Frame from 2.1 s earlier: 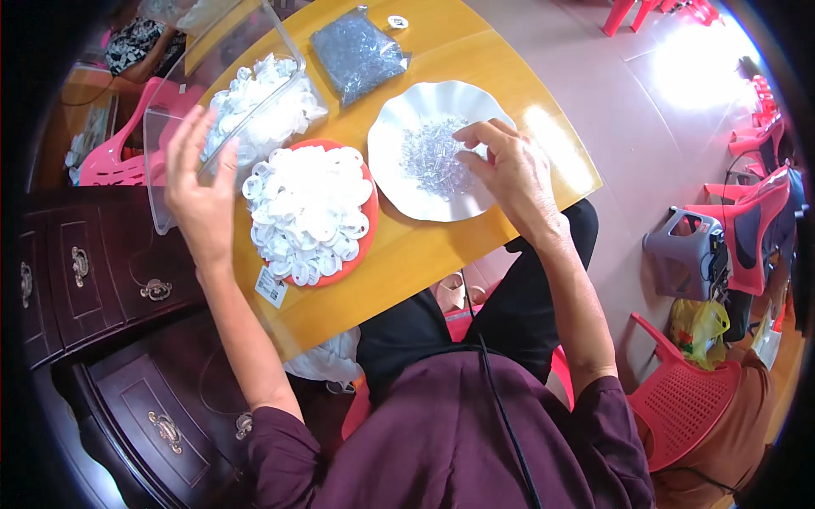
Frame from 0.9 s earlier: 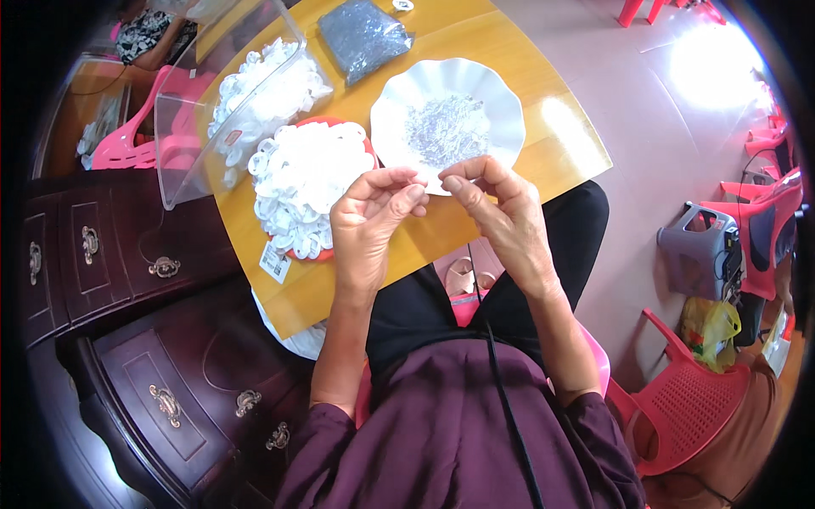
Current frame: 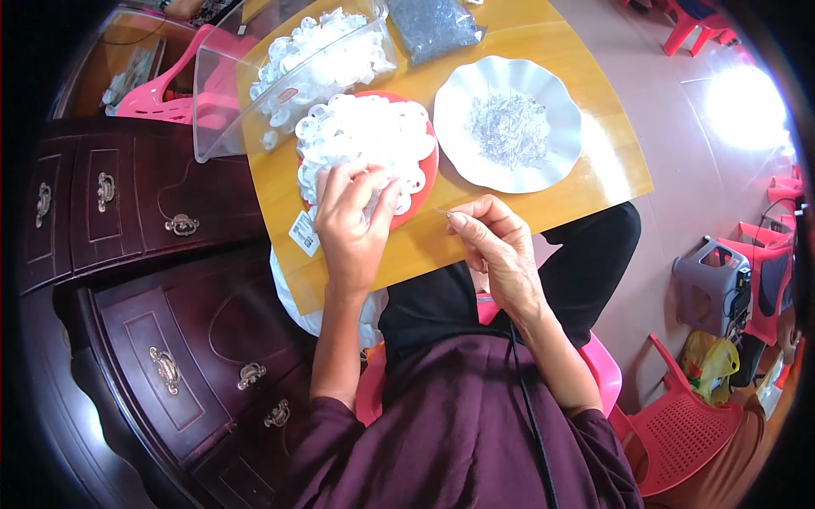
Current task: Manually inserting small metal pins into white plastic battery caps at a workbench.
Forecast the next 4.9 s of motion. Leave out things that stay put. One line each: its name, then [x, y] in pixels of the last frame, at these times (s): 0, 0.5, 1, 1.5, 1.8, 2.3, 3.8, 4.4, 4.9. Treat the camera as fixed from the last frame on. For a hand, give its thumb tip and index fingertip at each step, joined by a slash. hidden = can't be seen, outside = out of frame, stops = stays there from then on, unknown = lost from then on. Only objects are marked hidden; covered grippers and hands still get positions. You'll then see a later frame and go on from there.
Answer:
white plastic battery cap: hidden hidden [446, 202] [440, 217] [432, 211] [440, 213] [459, 227] [332, 74] hidden
small metal pin: [442, 213] [452, 217] [462, 210] [464, 219] [460, 219] [459, 221] [468, 231] hidden hidden
left hand: [399, 192]/[391, 171] [405, 165]/[393, 132] [453, 216]/[452, 179] [442, 233]/[436, 189] [433, 230]/[423, 186] [439, 234]/[431, 195] [454, 249]/[453, 225] [336, 95]/[322, 70] [304, 91]/[303, 69]
right hand: [456, 219]/[454, 219] [466, 222]/[464, 225] [466, 222]/[470, 213] [475, 225]/[474, 222] [472, 227]/[473, 224] [468, 229]/[471, 225] [478, 234]/[476, 234] [531, 163]/[539, 152] [545, 119]/[544, 109]

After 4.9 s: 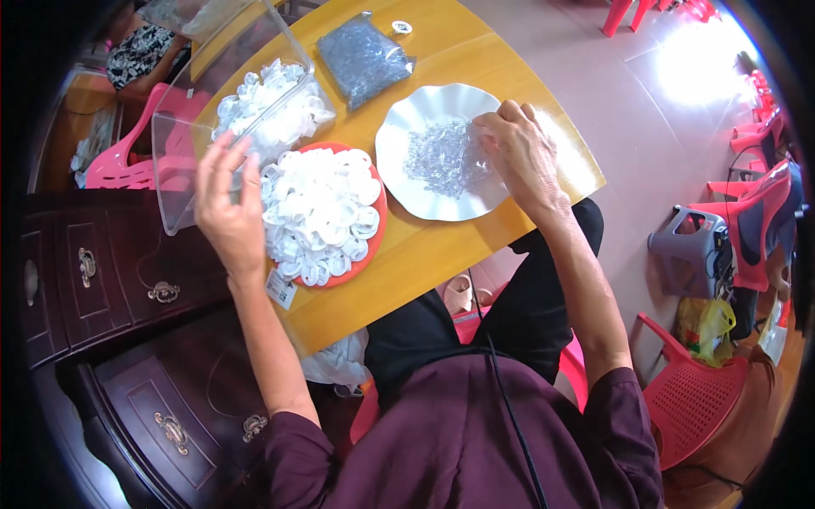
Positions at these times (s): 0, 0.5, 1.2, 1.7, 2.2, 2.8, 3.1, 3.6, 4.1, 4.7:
small metal pin: hidden hidden [452, 173] [427, 217] [408, 272] [394, 274] [394, 265] [403, 265] [376, 255] [388, 267]
left hand: [252, 157]/[248, 137] [371, 216]/[375, 199] [446, 186]/[456, 165] [408, 219]/[403, 192] [400, 280]/[394, 257] [385, 281]/[381, 269] [353, 263]/[348, 256] [324, 246]/[320, 235] [340, 265]/[338, 253] [350, 262]/[352, 255]
right hand: [487, 138]/[485, 127] [487, 148]/[491, 144] [462, 179]/[469, 171] [441, 227]/[442, 215] [418, 271]/[404, 277] [405, 276]/[403, 277] [407, 270]/[407, 271] [415, 269]/[417, 271] [390, 264]/[393, 256] [396, 274]/[399, 263]

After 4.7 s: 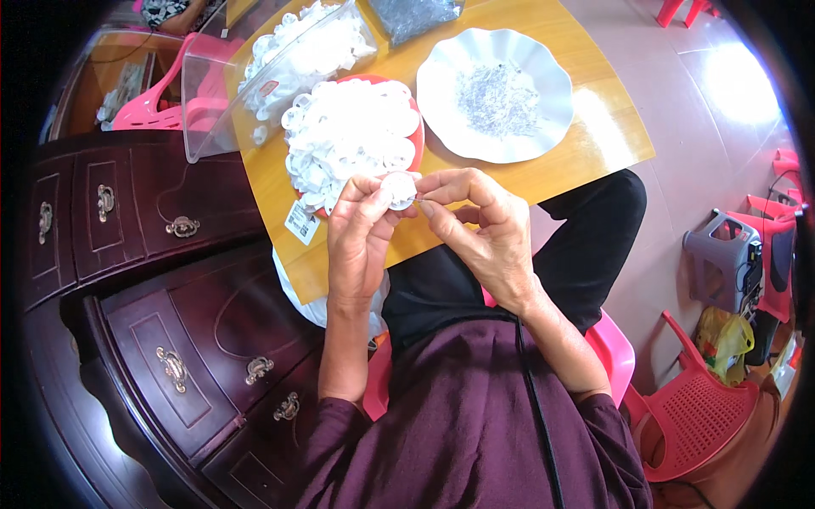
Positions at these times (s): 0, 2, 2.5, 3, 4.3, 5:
white plastic battery cap: [399, 191] [416, 202] [419, 202] [427, 204] [450, 205] [250, 57]
small metal pin: [419, 200] [436, 206] [438, 207] [442, 208] [460, 214] hidden
left hand: [378, 191]/[381, 186] [395, 184]/[419, 178] [402, 186]/[421, 181] [415, 188]/[427, 183] [449, 225]/[447, 191] [258, 59]/[247, 34]
right hand: [427, 208]/[431, 197] [447, 217]/[452, 205] [450, 215]/[454, 205] [452, 218]/[456, 208] [469, 218]/[469, 216] [478, 136]/[478, 128]

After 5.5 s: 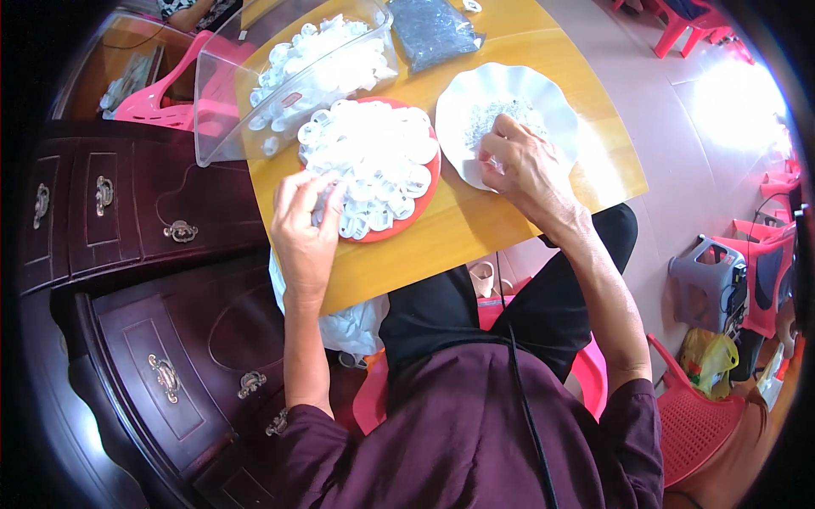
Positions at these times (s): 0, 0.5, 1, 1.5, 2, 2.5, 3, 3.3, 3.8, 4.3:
white plastic battery cap: hidden [334, 199] [404, 212] [436, 228] [438, 233] [442, 235] [445, 238] [448, 237] [457, 237] [468, 229]
small metal pin: hidden [502, 142] [494, 184] [467, 225] [469, 233] [470, 240] [470, 244] [472, 244] [474, 245] [480, 232]
left hand: [339, 190]/[330, 175] [355, 198]/[338, 175] [400, 230]/[389, 200] [432, 243]/[429, 201] [416, 234]/[430, 200] [418, 220]/[447, 203] [421, 223]/[449, 207] [427, 224]/[452, 208] [441, 227]/[461, 213] [465, 240]/[462, 204]
right hand: [491, 163]/[489, 157] [511, 139]/[508, 141] [511, 179]/[500, 171] [485, 226]/[479, 219] [480, 240]/[482, 230] [479, 251]/[486, 241] [480, 251]/[485, 244] [482, 251]/[487, 243] [482, 248]/[486, 238] [494, 231]/[487, 224]

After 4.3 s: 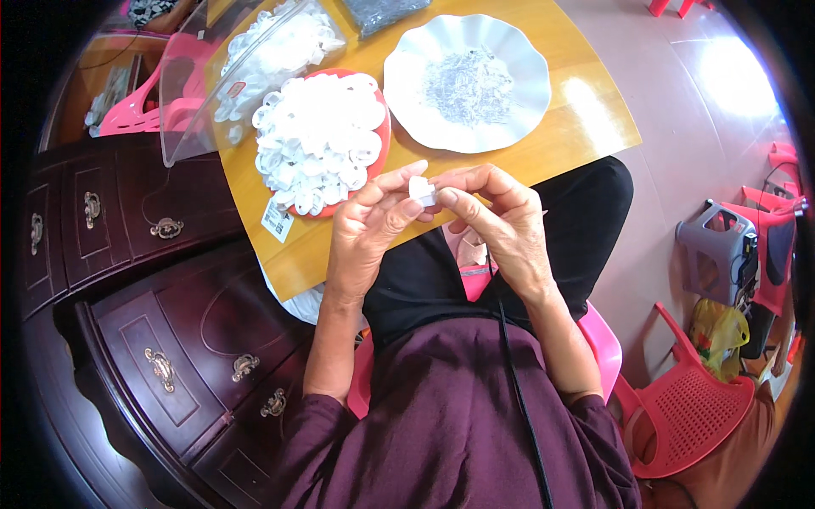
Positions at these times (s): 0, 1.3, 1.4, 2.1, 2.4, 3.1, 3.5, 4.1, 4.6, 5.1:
white plastic battery cap: [422, 192] [222, 59] hidden hidden hidden hidden hidden hidden hidden hidden
white plastic battery cap: hidden hidden hidden hidden hidden hidden hidden [366, 177] [380, 192] [377, 196]
small metal pin: hidden hidden hidden [463, 104] [418, 197] [408, 203] [417, 197] [391, 188] [399, 198] [403, 202]
left hand: [418, 204]/[417, 166] [229, 58]/[220, 42] [232, 53]/[221, 38] [384, 151]/[381, 121] [411, 201]/[408, 177] [379, 199]/[373, 191] [351, 155]/[345, 139] [346, 188]/[350, 176] [369, 207]/[375, 191] [367, 206]/[380, 199]
right hand: [448, 192]/[443, 185] [502, 67]/[497, 59] [500, 67]/[497, 62] [473, 105]/[483, 85] [424, 195]/[430, 178] [417, 206]/[417, 200] [426, 201]/[429, 196] [403, 196]/[405, 187] [410, 200]/[412, 194] [415, 209]/[419, 202]

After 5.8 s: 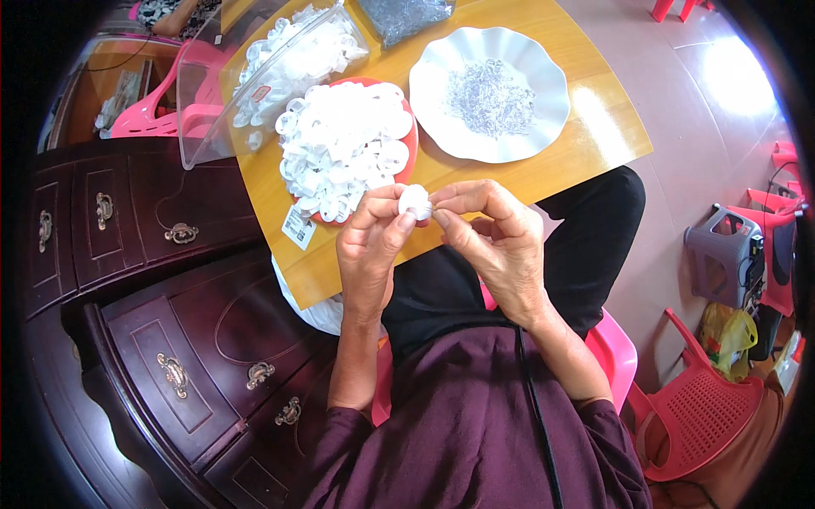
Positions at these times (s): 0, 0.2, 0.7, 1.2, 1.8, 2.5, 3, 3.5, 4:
white plastic battery cap: [414, 202] [415, 201] [428, 211] [446, 219] [313, 90] hidden hidden hidden hidden
small metal pin: [432, 210] [433, 207] [440, 216] [457, 223] hidden hidden hidden hidden hidden
left hand: [408, 215]/[411, 208] [412, 217]/[410, 210] [431, 229]/[422, 217] [446, 244]/[432, 214] [316, 106]/[301, 79] [472, 137]/[459, 66] [483, 106]/[482, 65] [483, 94]/[490, 72] [468, 67]/[474, 55]
right hand: [441, 217]/[446, 209] [442, 215]/[448, 204] [453, 221]/[457, 209] [467, 221]/[468, 221] [508, 166]/[513, 152] [524, 133]/[519, 78] [502, 105]/[502, 78] [506, 92]/[506, 76] [501, 79]/[502, 63]

